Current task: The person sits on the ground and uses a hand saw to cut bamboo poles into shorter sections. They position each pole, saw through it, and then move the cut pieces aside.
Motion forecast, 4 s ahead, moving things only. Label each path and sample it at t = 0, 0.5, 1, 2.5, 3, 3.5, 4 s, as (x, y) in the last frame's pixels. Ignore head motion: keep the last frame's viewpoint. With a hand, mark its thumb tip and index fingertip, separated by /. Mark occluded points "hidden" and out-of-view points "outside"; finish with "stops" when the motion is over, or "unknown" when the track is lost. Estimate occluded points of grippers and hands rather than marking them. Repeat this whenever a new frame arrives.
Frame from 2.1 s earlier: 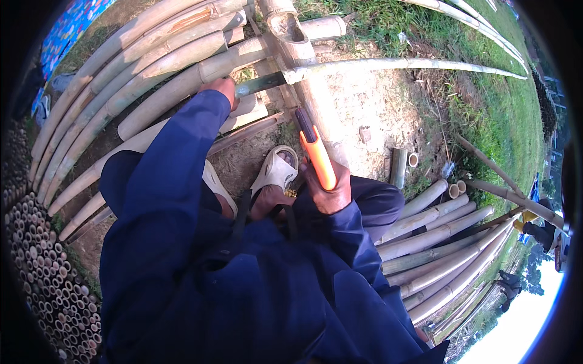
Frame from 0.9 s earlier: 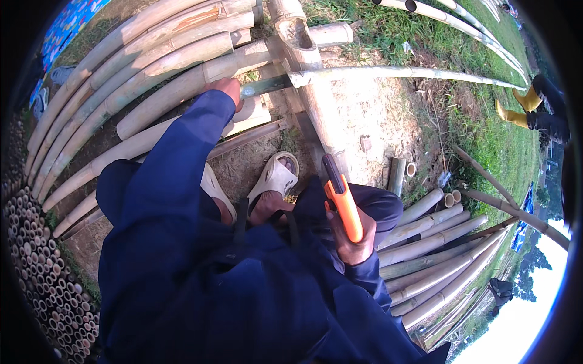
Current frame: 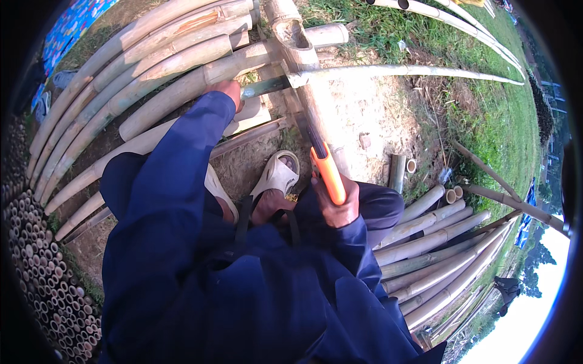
hand saw with orange handle: (316, 143) (317, 144) (335, 170) (313, 131) (311, 137) (330, 181) (321, 161)
long thin greenish bamboo pole: (392, 70) (406, 78) (398, 71) (412, 77) (423, 65) (409, 61) (470, 65)
right hand: (319, 188)/(321, 185) (321, 188)/(324, 186) (338, 217)/(342, 209) (317, 179)/(319, 172) (314, 182)/(317, 174) (332, 209)/(333, 205) (317, 191)/(323, 181)

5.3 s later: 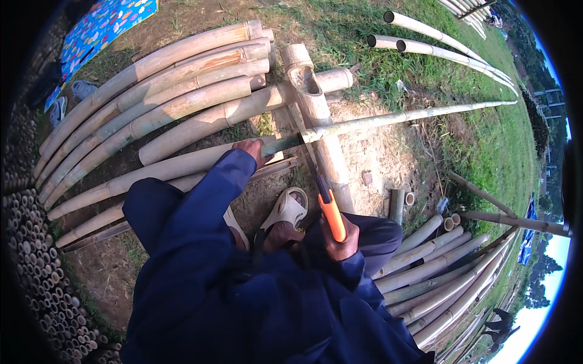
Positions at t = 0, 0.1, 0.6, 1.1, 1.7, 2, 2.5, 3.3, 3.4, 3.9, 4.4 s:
hand saw with orange handle: (322, 187) (320, 181) (349, 218) (333, 204) (337, 218) (345, 230) (447, 242) (366, 193) (368, 195) (370, 320) (370, 320)
long thin greenish bamboo pole: (403, 116) (403, 113) (410, 122) stops
short greenish bamboo piece: (278, 146) (276, 141) (271, 134) (275, 134) (272, 129) (260, 111) (136, 104) (177, 82) (204, 64) (416, 161) (403, 225)
left hand: (270, 157)/(260, 144) (267, 154)/(258, 142) (263, 149)/(255, 137) (273, 153)/(266, 150) (276, 144)/(267, 144) (265, 131)/(253, 125) (135, 127)/(121, 108) (189, 101)/(185, 79) (215, 84)/(209, 64) (416, 181)/(405, 165) (334, 203)/(346, 172)
right hand: (323, 220)/(325, 216) (322, 217)/(325, 214) (344, 242)/(346, 235) (331, 229)/(334, 228) (333, 236)/(336, 232) (349, 250)/(352, 241) (444, 254)/(449, 243) (337, 212)/(341, 206) (338, 202)/(343, 194) (378, 206)/(402, 189) (391, 236)/(387, 236)

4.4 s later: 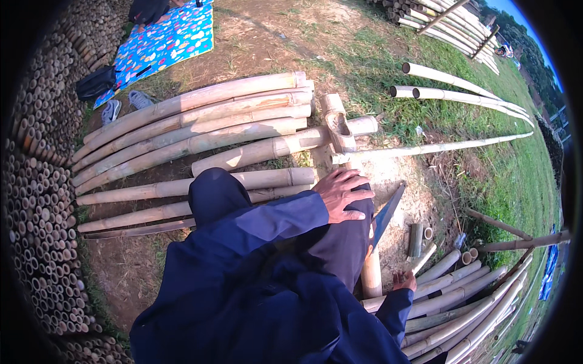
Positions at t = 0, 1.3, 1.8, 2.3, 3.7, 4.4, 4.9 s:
long thin greenish bamboo pole: (433, 147) (439, 149) (435, 144) (359, 140) (437, 150) (415, 133) (369, 142)
short greenish bamboo piece: (423, 260) (405, 278) stops
left hand: (363, 217)/(373, 192) (346, 171)/(340, 152) (320, 154)/(319, 143) (164, 181)/(165, 163) (318, 171)/(316, 152) (250, 154)/(255, 137) (179, 172)/(184, 151)
right hand: (412, 270)/(408, 272) (360, 198)/(383, 184) (355, 202)/(381, 186) (362, 209)/(389, 191) (359, 198)/(385, 183) (338, 191)/(364, 171) (353, 197)/(379, 179)

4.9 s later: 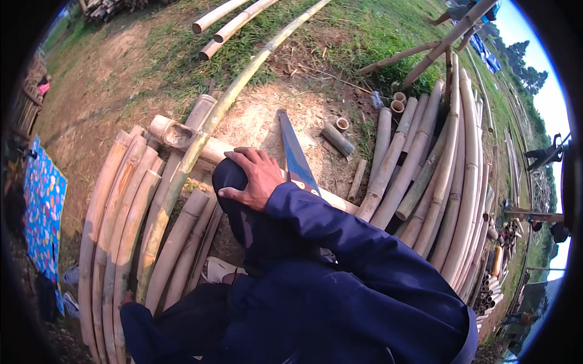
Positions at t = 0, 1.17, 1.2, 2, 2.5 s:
long thin greenish bamboo pole: (214, 118) (214, 151) (207, 153) stops
left hand: (141, 298)/(127, 282) (177, 247)/(166, 236) (172, 253)/(161, 242) (159, 278)/(138, 268) (163, 329)/(151, 327)
right hand: (222, 195)/(228, 154) (241, 178)/(239, 140) (241, 176)/(239, 139) (217, 233)/(210, 227) (218, 226)/(214, 224)

